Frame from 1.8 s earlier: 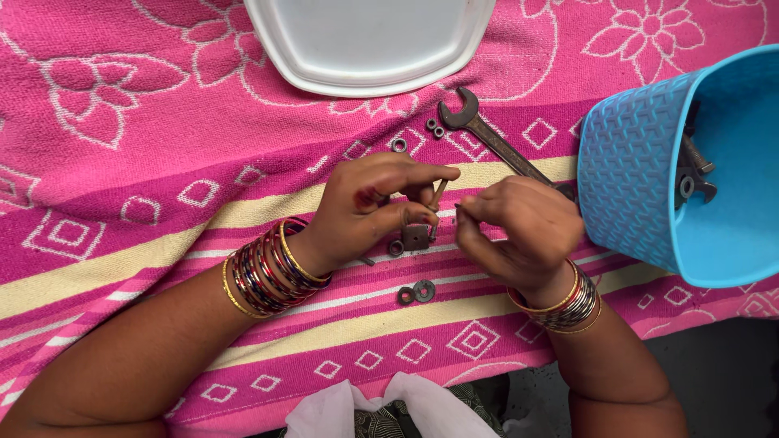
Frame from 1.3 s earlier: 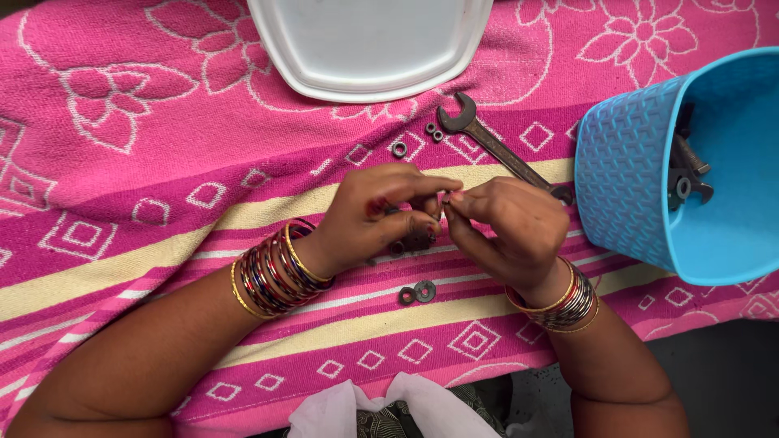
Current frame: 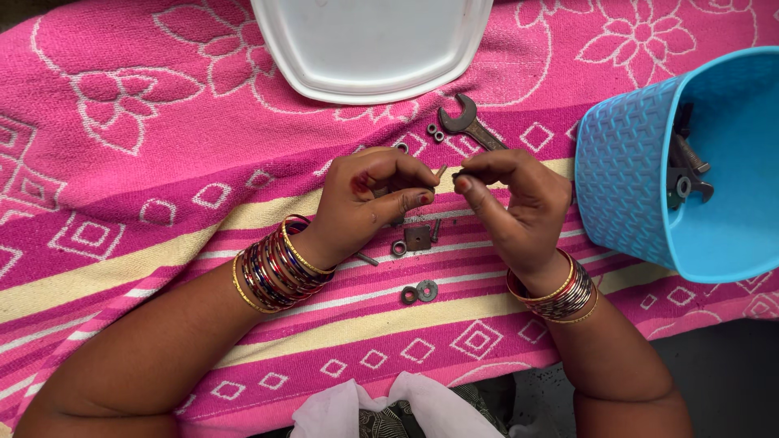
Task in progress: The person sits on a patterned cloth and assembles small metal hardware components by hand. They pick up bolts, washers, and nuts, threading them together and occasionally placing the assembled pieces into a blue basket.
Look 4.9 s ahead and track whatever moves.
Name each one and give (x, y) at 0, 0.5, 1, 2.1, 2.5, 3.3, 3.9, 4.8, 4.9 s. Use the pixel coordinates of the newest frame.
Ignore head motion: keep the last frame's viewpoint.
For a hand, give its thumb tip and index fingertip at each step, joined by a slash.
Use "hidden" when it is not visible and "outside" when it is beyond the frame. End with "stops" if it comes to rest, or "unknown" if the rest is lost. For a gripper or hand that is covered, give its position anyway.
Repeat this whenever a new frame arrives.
thin rusty bolt: (439, 174) (449, 192) (443, 197) (442, 194) (444, 184) (434, 172) (434, 193) stops
left hand: (425, 199)/(431, 183) (427, 206)/(435, 193) (437, 219)/(443, 176) (435, 211)/(436, 168) (430, 206)/(432, 188) (419, 194)/(433, 143) (428, 209)/(439, 169) (431, 214)/(439, 172) (431, 216)/(436, 174)
right hand: (462, 177)/(468, 164) (466, 176)/(456, 160) (453, 168)/(451, 150) (460, 171)/(453, 160) (476, 168)/(456, 156) (464, 174)/(473, 155) (456, 181)/(467, 164) (453, 190)/(458, 173) (453, 191)/(460, 175)

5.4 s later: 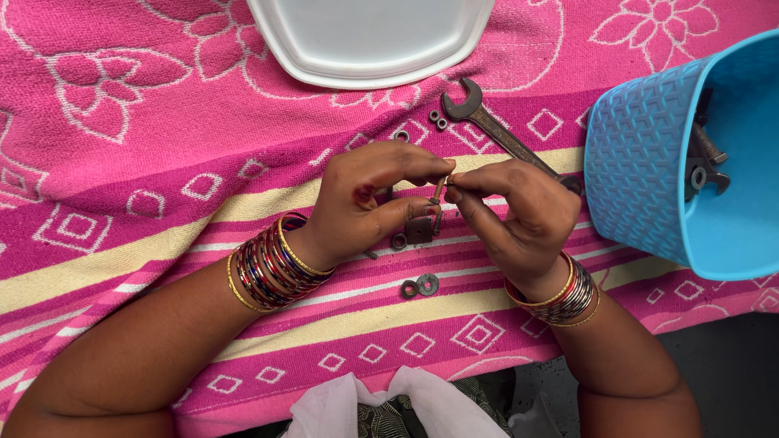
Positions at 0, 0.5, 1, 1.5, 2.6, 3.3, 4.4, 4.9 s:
thin rusty bolt: (438, 190) (443, 197) (432, 186) (437, 192) (441, 196) (439, 197) (415, 146) (426, 155)
left hand: (435, 211)/(443, 166) (439, 218)/(446, 172) (429, 206)/(433, 164) (433, 216)/(439, 170) (433, 211)/(449, 171) (433, 220)/(449, 174) (401, 150)/(427, 136) (404, 157)/(421, 136)
right hand: (457, 187)/(463, 177) (454, 192)/(462, 183) (453, 189)/(457, 181) (446, 192)/(454, 185) (462, 191)/(474, 178) (457, 190)/(469, 181) (450, 165)/(450, 156) (458, 154)/(463, 148)

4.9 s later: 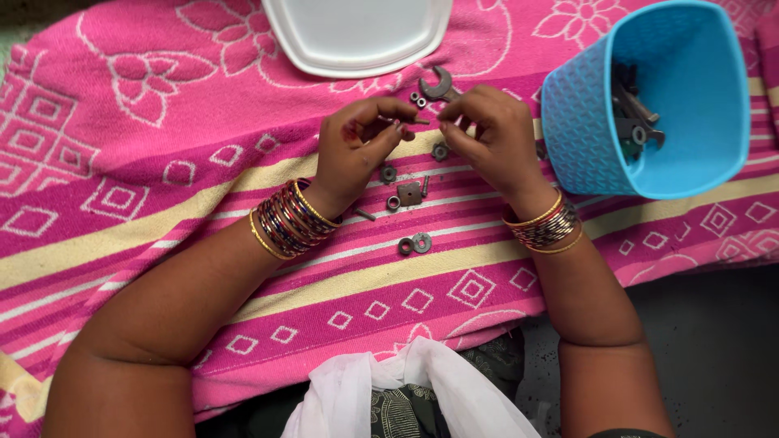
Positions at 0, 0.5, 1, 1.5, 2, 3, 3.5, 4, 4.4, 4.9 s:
thin rusty bolt: (417, 122) (418, 125) (419, 128) hidden hidden hidden hidden (428, 137) hidden hidden
left hand: (400, 124)/(412, 107) (415, 135)/(418, 110) (417, 134)/(419, 120) (390, 138)/(418, 113) (420, 137)/(414, 110) (415, 131)/(417, 116) (419, 130)/(414, 122) (426, 136)/(415, 146) (425, 142)/(421, 142) (427, 133)/(417, 139)
right hand: (442, 124)/(446, 119) (424, 142)/(425, 128) (424, 144)/(429, 127) (421, 144)/(425, 119) (425, 138)/(430, 114) (421, 142)/(424, 116) (429, 129)/(425, 109) (431, 118)/(442, 127) (426, 134)/(437, 140) (485, 104)/(493, 94)

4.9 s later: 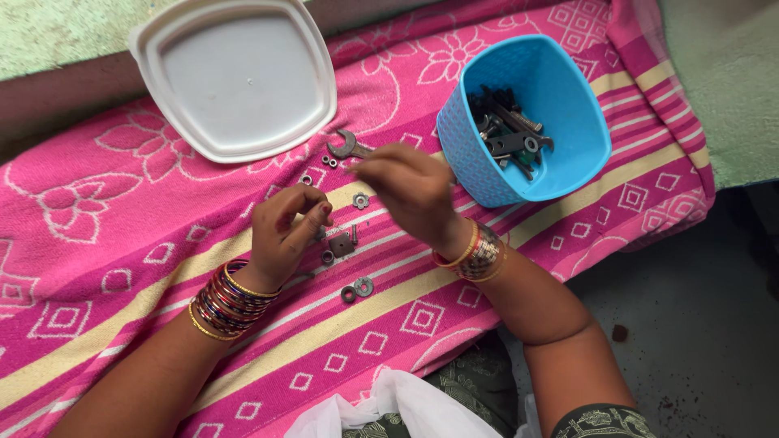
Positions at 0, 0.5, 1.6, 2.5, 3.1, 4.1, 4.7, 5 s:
square metal plate: (341, 245) (341, 245) hidden (342, 206) (342, 198) (344, 216) stops
left hand: (327, 204)/(324, 211) (325, 205)/(325, 206) (324, 204)/(320, 204) (337, 222)/(332, 198) (327, 206)/(326, 183) (342, 227)/(332, 196) stops
right hand: (359, 172)/(359, 163) (485, 116)/(474, 112) (339, 260)/(335, 241) (340, 202)/(331, 189) (346, 197)/(328, 184) (341, 209)/(347, 205) (347, 217)/(336, 202) (353, 212)/(334, 198)

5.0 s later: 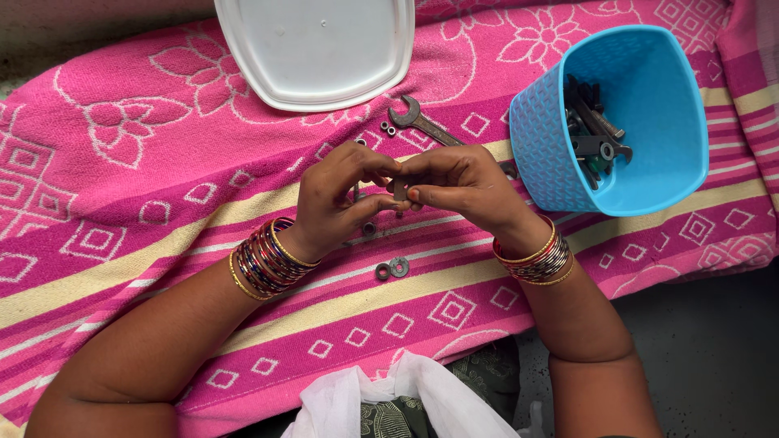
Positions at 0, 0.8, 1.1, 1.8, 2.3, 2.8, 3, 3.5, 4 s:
left hand: (399, 201)/(396, 168) (394, 197)/(397, 162) (397, 206)/(403, 171) (398, 201)/(408, 162) (398, 203)/(396, 166) (391, 229)/(391, 173) (394, 228)/(392, 172) (397, 229)/(393, 173) (408, 197)/(409, 160)
right hand: (414, 192)/(396, 173) (414, 179)/(402, 169) (402, 187)/(408, 185) (407, 185)/(394, 173) (403, 190)/(391, 174) (401, 194)/(394, 184) (401, 198)/(394, 186) (397, 196)/(391, 184) (415, 172)/(402, 160)

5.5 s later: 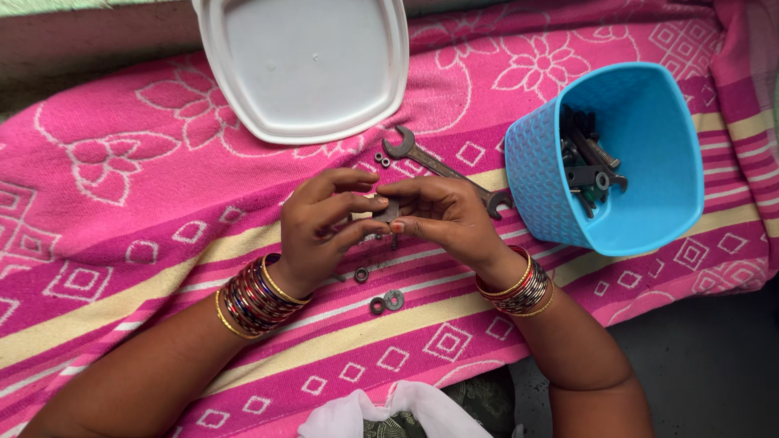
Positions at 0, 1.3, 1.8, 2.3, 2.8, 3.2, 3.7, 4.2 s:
square metal plate: (386, 212) (390, 224) (387, 218) (385, 212) (382, 207) (390, 215) (417, 197) (424, 173)
left hand: (383, 226)/(377, 202) (374, 243)/(382, 230) (380, 245)/(381, 238) (384, 226)/(383, 221) (375, 214)/(368, 215) (384, 222)/(371, 225) (321, 213)/(398, 202) (268, 176)/(392, 166)
right hand: (398, 224)/(383, 189) (372, 237)/(407, 223) (381, 219)/(402, 223) (388, 212)/(400, 220) (388, 219)/(386, 207) (400, 207)/(398, 221) (434, 179)/(426, 196) (433, 175)/(433, 151)

